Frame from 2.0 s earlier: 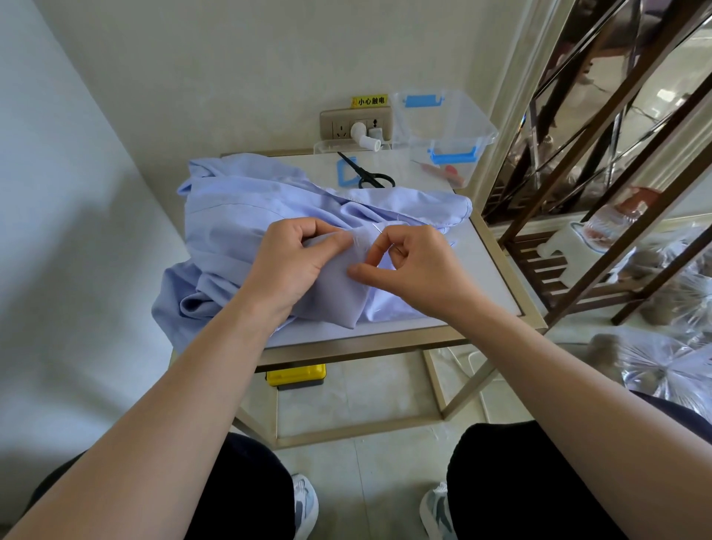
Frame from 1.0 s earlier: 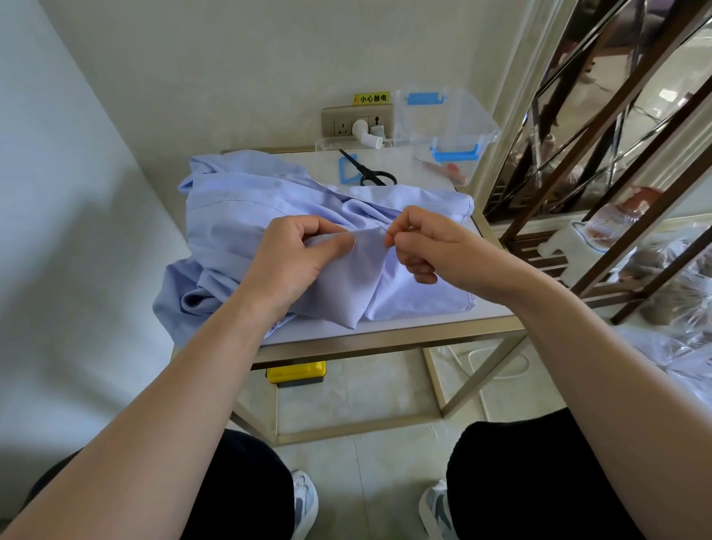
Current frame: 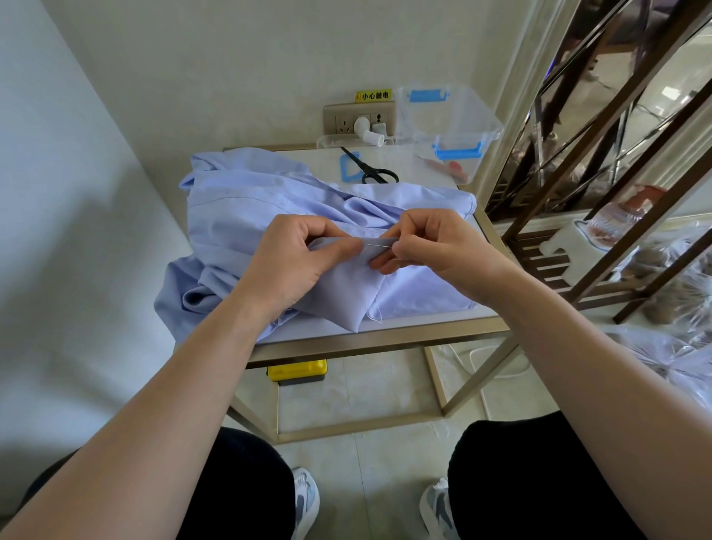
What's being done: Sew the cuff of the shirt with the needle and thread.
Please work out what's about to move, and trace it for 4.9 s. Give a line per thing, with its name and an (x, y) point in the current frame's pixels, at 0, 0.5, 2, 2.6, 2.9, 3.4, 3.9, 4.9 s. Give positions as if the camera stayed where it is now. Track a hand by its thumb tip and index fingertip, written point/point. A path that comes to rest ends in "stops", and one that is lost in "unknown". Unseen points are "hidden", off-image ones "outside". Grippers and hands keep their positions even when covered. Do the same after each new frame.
sewing needle with white thread: (382, 245) (382, 248) (379, 243) (373, 234) (369, 235) (366, 234) (362, 237) (375, 237)
left hand: (357, 243)/(352, 253) (360, 245)/(359, 253) (360, 246)/(370, 248) (361, 235)/(369, 242) (361, 237)/(368, 244) (369, 230)/(373, 244) (349, 230)/(357, 248) (358, 222)/(361, 235)
right hand: (398, 251)/(404, 253) (401, 255)/(397, 257) (393, 246)/(393, 249) (387, 237)/(386, 243) (382, 241)/(381, 244) (371, 238)/(370, 232) (370, 229)/(374, 236) (357, 236)/(377, 239)

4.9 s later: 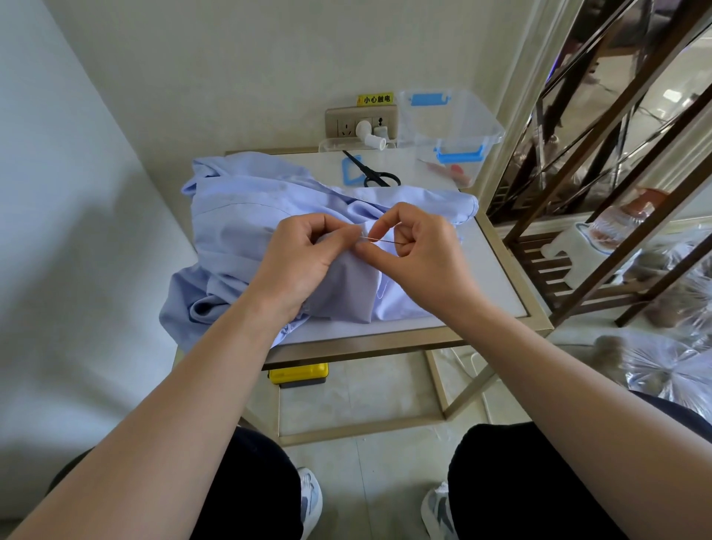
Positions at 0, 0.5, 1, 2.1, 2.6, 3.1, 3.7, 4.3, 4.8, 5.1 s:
sewing needle with white thread: (377, 241) (379, 294) (385, 198) (377, 225) (381, 224) (384, 225) (388, 228) (396, 230) (388, 241) (387, 239)
left hand: (360, 226)/(364, 239) (353, 227)/(358, 236) (356, 236)/(361, 241) (305, 268)/(313, 253) (320, 269)/(322, 254) (304, 238)/(327, 245) (342, 264)/(329, 265) (330, 246)/(340, 233) (319, 232)/(342, 239) (359, 230)/(360, 244)
right hand: (359, 240)/(379, 243) (376, 315)/(381, 311) (397, 210)/(396, 217) (391, 237)/(388, 244) (395, 234)/(390, 241) (397, 233)/(392, 242) (401, 235)/(397, 242) (405, 237)/(403, 243) (403, 246)/(404, 251) (405, 245)/(409, 249)

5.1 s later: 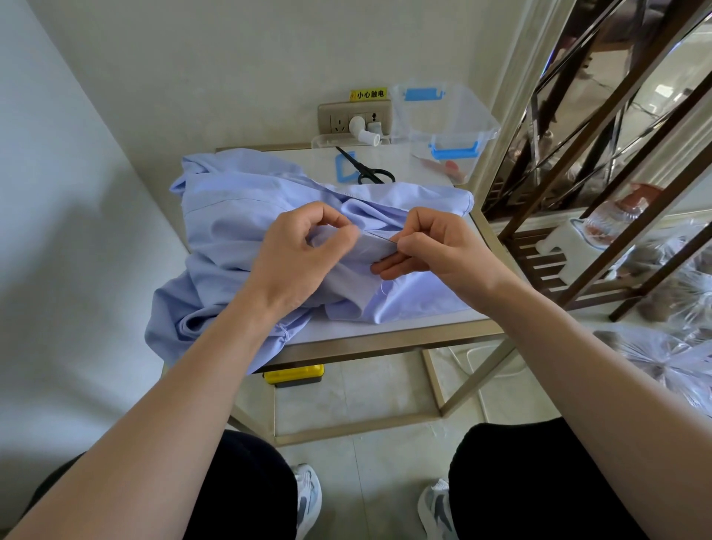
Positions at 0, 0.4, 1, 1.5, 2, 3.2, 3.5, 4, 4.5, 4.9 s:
sewing needle with white thread: (382, 238) (384, 243) (384, 246) (379, 244) (376, 241) (357, 232) (364, 221) (365, 218) (377, 266) (384, 237)
left hand: (352, 228)/(354, 243) (354, 234)/(357, 243) (356, 234)/(358, 240) (353, 234)/(357, 242) (351, 231)/(358, 239) (364, 230)/(370, 238) (367, 220)/(368, 234) (351, 222)/(354, 237) (348, 219)/(352, 229) (353, 220)/(357, 231)
right hand: (400, 243)/(403, 248) (402, 251)/(406, 253) (401, 254)/(407, 254) (397, 249)/(402, 252) (393, 243)/(392, 246) (379, 239)/(378, 240) (373, 231)/(374, 221) (380, 218)/(376, 224) (377, 278)/(383, 281) (362, 248)/(381, 253)

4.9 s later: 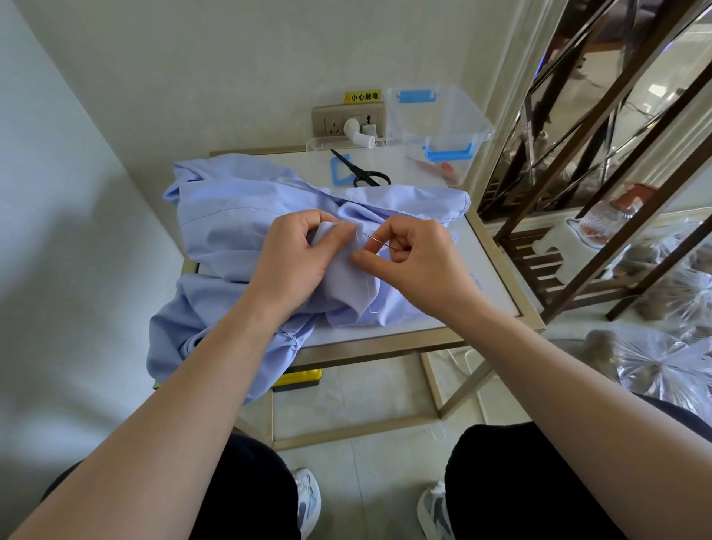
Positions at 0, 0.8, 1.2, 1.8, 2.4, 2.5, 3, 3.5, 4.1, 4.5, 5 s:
sewing needle with white thread: (378, 241) (382, 198) (374, 231) (373, 241) (372, 244) (372, 241) (374, 237) (373, 234) (369, 232) (366, 225) (364, 224)
right hand: (356, 252)/(375, 256) (393, 218)/(393, 221) (384, 238)/(382, 237) (391, 251)/(385, 253) (386, 252)/(392, 256) (386, 248)/(392, 253) (389, 241)/(388, 242) (387, 240)/(387, 242) (385, 239)/(381, 244) (382, 237)/(380, 238) (369, 226)/(372, 219)

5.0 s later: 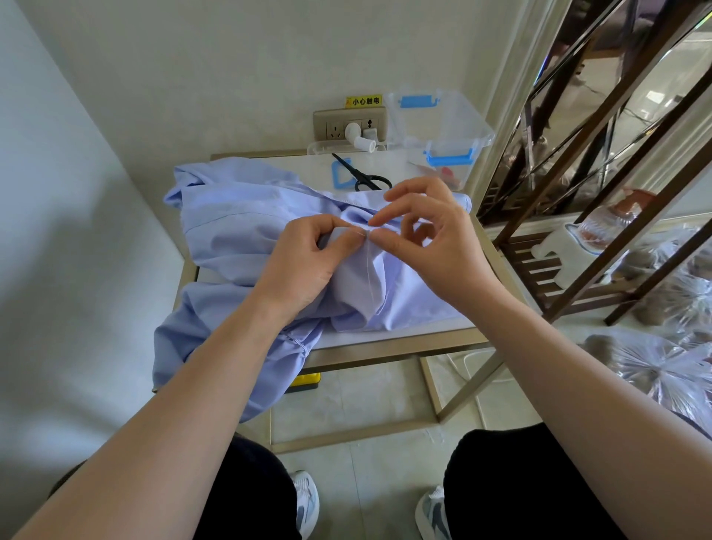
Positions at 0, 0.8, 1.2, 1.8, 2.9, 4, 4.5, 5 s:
sewing needle with white thread: (365, 228) (390, 333) (381, 228) (375, 265) (374, 236) (372, 242) (371, 234) (368, 234)
left hand: (360, 228)/(366, 242) (344, 225)/(349, 233) (345, 225)/(347, 235) (343, 224)/(348, 236) (343, 227)/(346, 243) (347, 229)/(350, 239) (346, 228)/(353, 239) (349, 232)/(359, 242)
right hand: (371, 231)/(374, 224) (392, 340)/(393, 343) (357, 246)/(378, 250) (364, 297)/(374, 296) (387, 242)/(377, 238) (388, 250)/(388, 252) (391, 238)/(387, 239) (383, 242)/(379, 246)

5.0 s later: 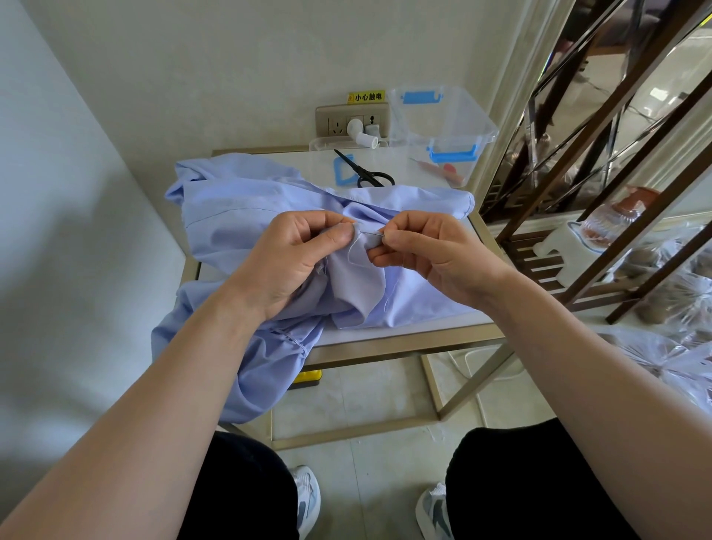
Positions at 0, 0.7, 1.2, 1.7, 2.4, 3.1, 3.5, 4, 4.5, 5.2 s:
sewing needle with white thread: (372, 230) (357, 228) (363, 230) (395, 324) (378, 227) (392, 221) (378, 225) (383, 237) (388, 246) (389, 250)
left hand: (353, 228)/(362, 238) (359, 230)/(368, 242) (368, 230)/(369, 244) (346, 219)/(348, 230) (350, 220)/(351, 232) (347, 223)/(355, 230) (355, 228)/(362, 234) (351, 231)/(352, 243) (353, 229)/(348, 249) (356, 232)/(357, 240)
right hand: (387, 238)/(382, 242) (380, 240)/(376, 242) (369, 233)/(369, 233) (395, 326)/(397, 331) (367, 243)/(378, 251) (403, 234)/(384, 223) (381, 228)/(381, 240) (396, 249)/(401, 247) (396, 256)/(405, 254) (398, 256)/(408, 254)

